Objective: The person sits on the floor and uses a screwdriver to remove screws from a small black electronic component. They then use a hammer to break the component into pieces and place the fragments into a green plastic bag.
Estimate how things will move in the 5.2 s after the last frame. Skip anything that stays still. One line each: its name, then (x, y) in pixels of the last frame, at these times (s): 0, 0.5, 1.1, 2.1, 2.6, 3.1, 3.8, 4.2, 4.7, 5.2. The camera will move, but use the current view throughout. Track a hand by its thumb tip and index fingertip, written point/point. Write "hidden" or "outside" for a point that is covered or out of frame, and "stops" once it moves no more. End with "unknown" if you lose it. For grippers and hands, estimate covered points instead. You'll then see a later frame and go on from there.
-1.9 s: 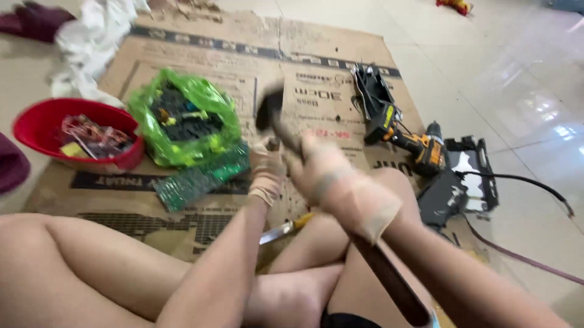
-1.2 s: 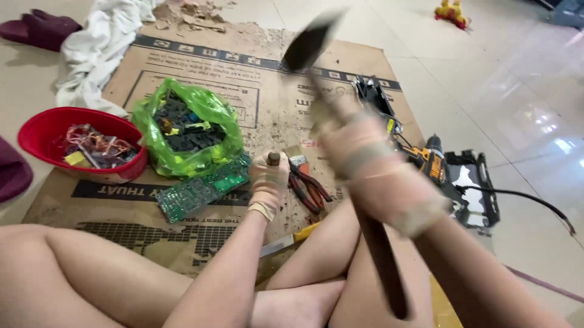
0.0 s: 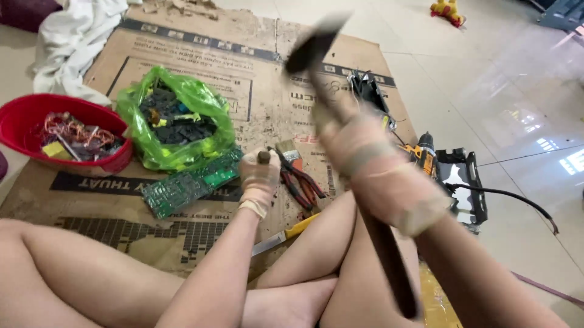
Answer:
wooden-handled hammer: (354, 164) (331, 222) (369, 137) (331, 150) stops
wooden-handled screwdriver: (264, 159) (242, 163) (214, 168) (195, 209) stops
small black transformer with yellow tape: hidden hidden (269, 180) (270, 183) (249, 187) (250, 185) (250, 192) (220, 189) (211, 174) (255, 181)
left hand: (273, 151)/(275, 160) (276, 150)/(278, 160) (232, 162)/(223, 164) (266, 196)/(264, 161) (256, 199)/(242, 173) (260, 195)/(244, 171) (252, 202)/(240, 185) (238, 182)/(221, 178) (227, 185)/(207, 165) (253, 205)/(235, 169)
right hand: (308, 122)/(301, 111) (294, 163)/(293, 150) (322, 137)/(338, 127) (282, 170)/(275, 173) (261, 181)/(273, 182) (269, 194)/(273, 187) (275, 200)/(275, 204) (280, 185)/(280, 186) (219, 121)/(218, 132) (254, 175)/(260, 166)

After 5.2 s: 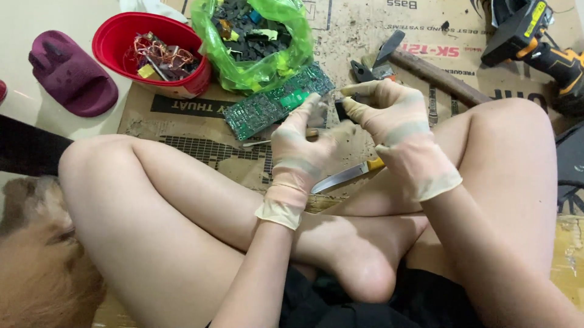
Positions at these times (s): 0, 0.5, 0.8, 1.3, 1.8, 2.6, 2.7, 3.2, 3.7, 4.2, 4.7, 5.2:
small black transformer with yellow tape: (341, 109) (344, 104) (352, 111) (365, 102) (365, 102) (366, 103) (370, 100) (381, 97) (383, 95) (381, 104) (371, 113) (334, 136)
black ferrite core fragment: hidden hidden (329, 112) (318, 110) (324, 114) (321, 102) (309, 102) (312, 108) (334, 107) (190, 64) hidden hidden
green plastic bag of fragments: (252, 36) (252, 36) (252, 36) (252, 36) (252, 36) (252, 36) (252, 36) (252, 36) (252, 36) (252, 36) (267, 35) (262, 28)
left hand: (337, 138)/(318, 95) (330, 117)/(330, 107) (324, 109)/(328, 110) (310, 108)/(315, 110) (317, 117)/(321, 113) (318, 112)/(324, 107) (307, 112)/(308, 109) (308, 112)/(313, 106) (327, 119)/(323, 107) (191, 66)/(189, 52) (244, 29)/(238, 8) (244, 5)/(255, 3)
right hand: (341, 103)/(349, 91) (336, 105)/(341, 94) (356, 94)/(351, 102) (379, 88)/(357, 81) (380, 90)/(363, 95) (380, 93)/(366, 90) (389, 87)/(364, 92) (388, 97)/(359, 91) (387, 91)/(360, 89) (392, 89)/(362, 98) (384, 96)/(369, 101) (343, 122)/(354, 117)

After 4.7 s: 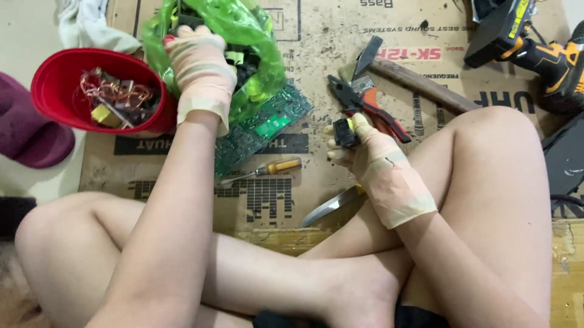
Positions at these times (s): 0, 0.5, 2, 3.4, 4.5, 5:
small black transformer with yellow tape: (345, 132) (309, 156) hidden (334, 147) stops
black scrap with pale yellow tape: hidden (198, 34) (223, 52) (322, 89) (307, 54) (245, 57)
left hand: (198, 51)/(187, 29) (190, 33)/(205, 27) (219, 51)/(225, 52) (186, 82)/(145, 73) (276, 59)/(271, 52) (258, 88)/(249, 98)
right hand: (356, 117)/(342, 122) (317, 145)/(328, 137) (228, 55)/(229, 52) (311, 58)/(304, 59) (284, 41)/(297, 29) (248, 48)/(249, 40)

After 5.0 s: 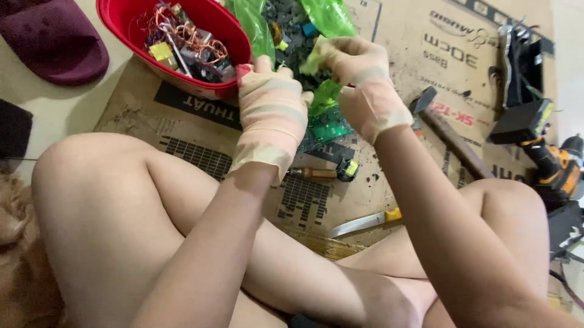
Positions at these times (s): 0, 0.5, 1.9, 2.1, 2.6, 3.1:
green plastic bag of fragments: (294, 46) (296, 60) (296, 54) (296, 53) (295, 54) (288, 40)
small black plastic piece: hidden hidden hidden hidden (330, 61) (318, 45)
left hand: (306, 91)/(289, 96) (255, 72)/(254, 76) (262, 92)/(258, 80) (263, 101)/(259, 87) (274, 91)/(267, 85) (300, 48)/(299, 42)
right hand: (325, 53)/(324, 45) (345, 64)/(352, 77) (308, 79)/(317, 48) (295, 79)/(302, 84) (323, 44)/(326, 50) (341, 36)/(339, 42)

